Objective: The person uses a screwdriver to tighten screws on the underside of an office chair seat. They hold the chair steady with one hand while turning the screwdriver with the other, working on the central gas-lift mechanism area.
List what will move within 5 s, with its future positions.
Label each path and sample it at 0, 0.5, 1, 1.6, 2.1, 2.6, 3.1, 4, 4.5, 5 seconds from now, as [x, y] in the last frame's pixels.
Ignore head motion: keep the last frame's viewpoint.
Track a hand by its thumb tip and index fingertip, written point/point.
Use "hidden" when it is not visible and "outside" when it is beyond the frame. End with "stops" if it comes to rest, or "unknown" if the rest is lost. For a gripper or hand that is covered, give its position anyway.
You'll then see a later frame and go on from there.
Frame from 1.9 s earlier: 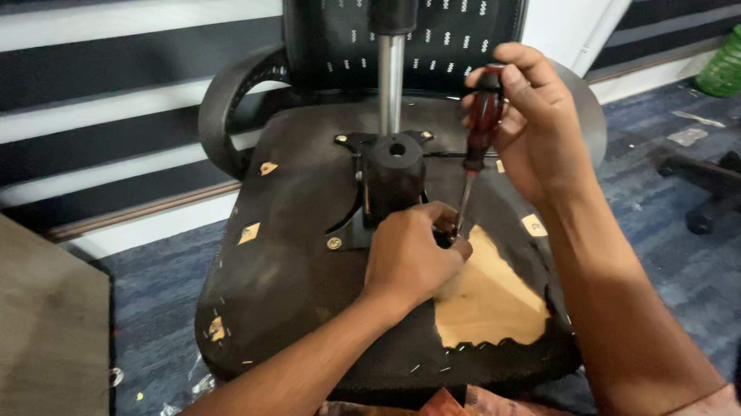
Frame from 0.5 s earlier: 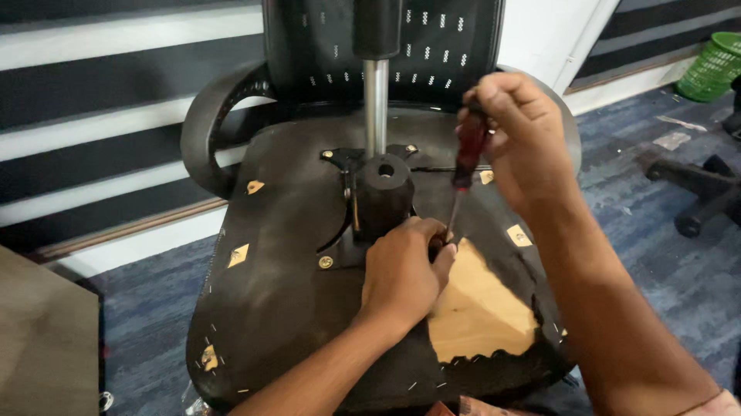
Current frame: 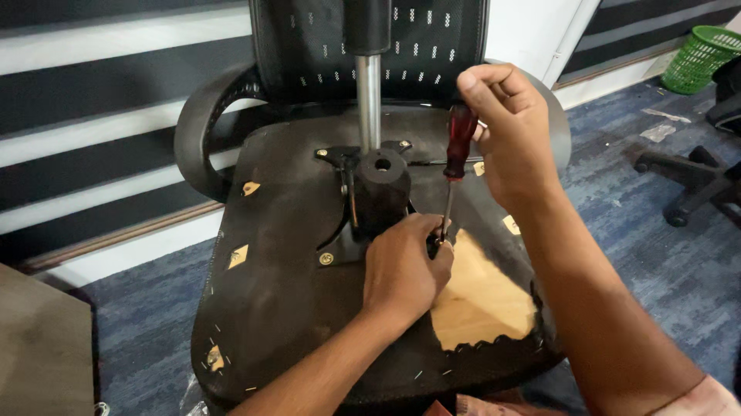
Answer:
red and black screwdriver: [456, 159] [446, 162] [441, 160] [452, 164] [453, 156] [436, 167] [459, 159] [472, 159] [440, 168] [443, 173]
black office chair with upturned seat: [373, 229] [373, 229] [373, 229] [373, 229] [374, 224] [395, 220] [377, 233] [377, 233] [374, 233] [371, 239]
left hand: [446, 244]/[442, 224] [448, 248]/[444, 236] [445, 256]/[440, 234] [297, 193]/[302, 191] [212, 169]/[188, 158] [225, 193]/[195, 194] [354, 124]/[339, 117] [448, 227]/[455, 217] [450, 238]/[445, 227] [447, 247]/[440, 237]
right hand: [473, 83]/[470, 84] [455, 71]/[449, 74] [455, 72]/[446, 76] [468, 74]/[466, 78] [455, 71]/[470, 71] [404, 93]/[415, 87] [458, 77]/[467, 80] [583, 106]/[582, 115] [525, 162]/[539, 173] [542, 175]/[561, 191]

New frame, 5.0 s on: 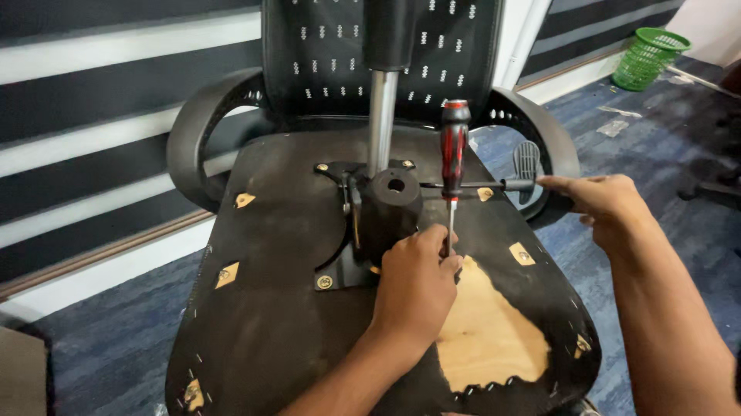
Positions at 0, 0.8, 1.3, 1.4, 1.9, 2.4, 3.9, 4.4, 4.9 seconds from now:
red and black screwdriver: [453, 179] [469, 175] [464, 173] [465, 176] [480, 174] [476, 175] [486, 172] [475, 175] [487, 173]
left hand: [458, 257]/[451, 246] [374, 252]/[363, 268] [210, 178]/[185, 179] [211, 191]/[184, 193] [314, 223]/[300, 231] [477, 258]/[460, 245] [455, 259]/[455, 247] [456, 262]/[457, 244] [459, 258]/[456, 240]
right hand: [543, 182]/[561, 198] [463, 117]/[481, 86] [463, 107]/[471, 82] [466, 106]/[470, 83] [495, 87]/[496, 88] [491, 91]/[487, 88] [498, 96]/[513, 101] [488, 98]/[496, 89] [523, 86]/[527, 87]

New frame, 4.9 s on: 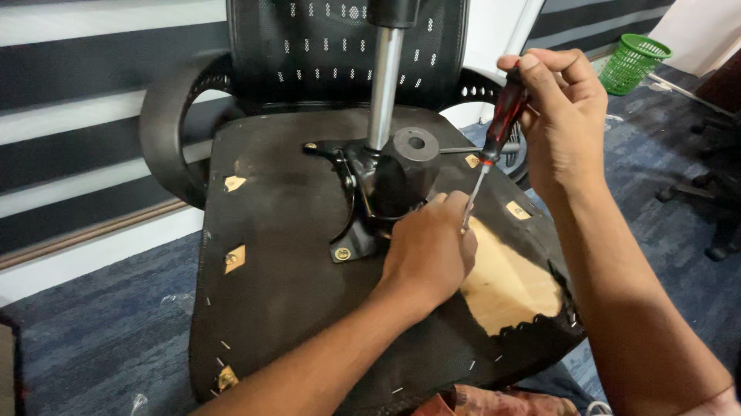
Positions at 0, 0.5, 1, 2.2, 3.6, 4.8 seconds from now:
red and black screwdriver: [493, 146] [486, 148] [478, 151] [488, 149] stops
left hand: [467, 229]/[463, 213] [468, 229]/[463, 223] [469, 230]/[462, 223] stops
right hand: [531, 60]/[533, 61] [505, 61]/[518, 62] [493, 64]/[490, 60] [498, 67]/[517, 68] [499, 67]/[514, 65] [512, 62]/[513, 70]

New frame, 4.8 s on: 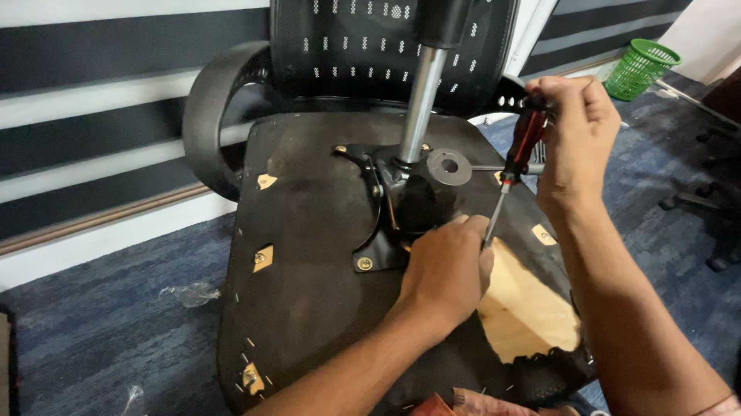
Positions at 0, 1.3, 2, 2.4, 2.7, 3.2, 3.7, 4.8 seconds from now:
right hand: [549, 84]/[548, 92] [549, 85]/[541, 89] [558, 81]/[547, 85] [563, 81]/[554, 89] [575, 88]/[562, 94] [573, 85]/[557, 88] [566, 85]/[546, 84] [547, 88]/[565, 87]

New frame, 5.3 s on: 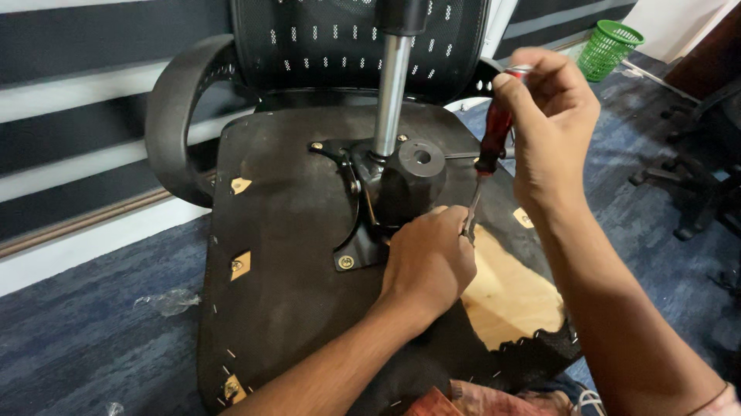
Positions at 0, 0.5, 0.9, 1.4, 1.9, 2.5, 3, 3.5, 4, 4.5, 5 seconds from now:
left hand: [462, 234]/[460, 231] [466, 235]/[461, 233] [462, 232]/[464, 229] [463, 232]/[466, 226] [466, 232]/[464, 231] [469, 233]/[463, 230] [463, 233]/[460, 230] [468, 238]/[464, 222] [471, 242]/[460, 227] [479, 252]/[464, 226] [474, 244]/[465, 216]
right hand: [506, 75]/[517, 57] [504, 74]/[521, 62] [522, 72]/[531, 67] [508, 70]/[521, 67] [508, 72]/[524, 69] [513, 71]/[524, 65] [520, 71]/[529, 69] [521, 69]/[536, 73] [540, 70]/[525, 70] [539, 64]/[527, 74] [531, 64]/[525, 72]

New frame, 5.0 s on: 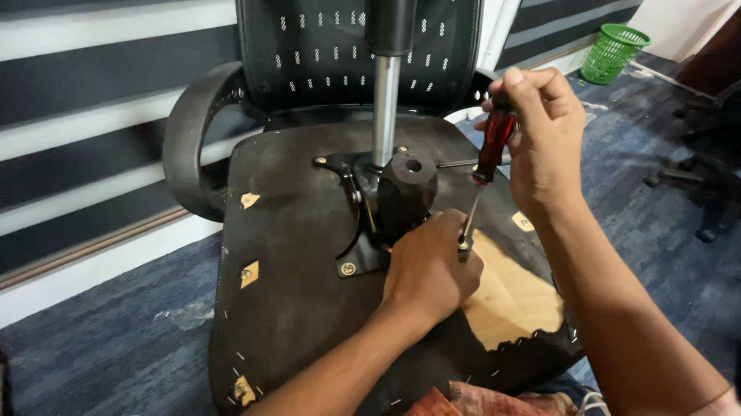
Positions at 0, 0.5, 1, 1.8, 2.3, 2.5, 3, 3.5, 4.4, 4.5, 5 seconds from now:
left hand: [472, 251]/[463, 224] [472, 247]/[465, 228] [467, 240]/[466, 229] [466, 233]/[474, 180] [464, 232]/[469, 180] [467, 228]/[473, 182] [469, 231]/[478, 201] [470, 249]/[478, 202] [476, 251]/[480, 198] stops
right hand: [514, 79]/[511, 86] [518, 82]/[516, 85] [536, 82]/[532, 87] [541, 81]/[524, 83] [533, 80]/[518, 85] [526, 74]/[519, 86] [513, 86]/[514, 87] [529, 75]/[524, 80] [529, 80]/[516, 79] [536, 82]/[518, 84] [516, 76]/[501, 78]

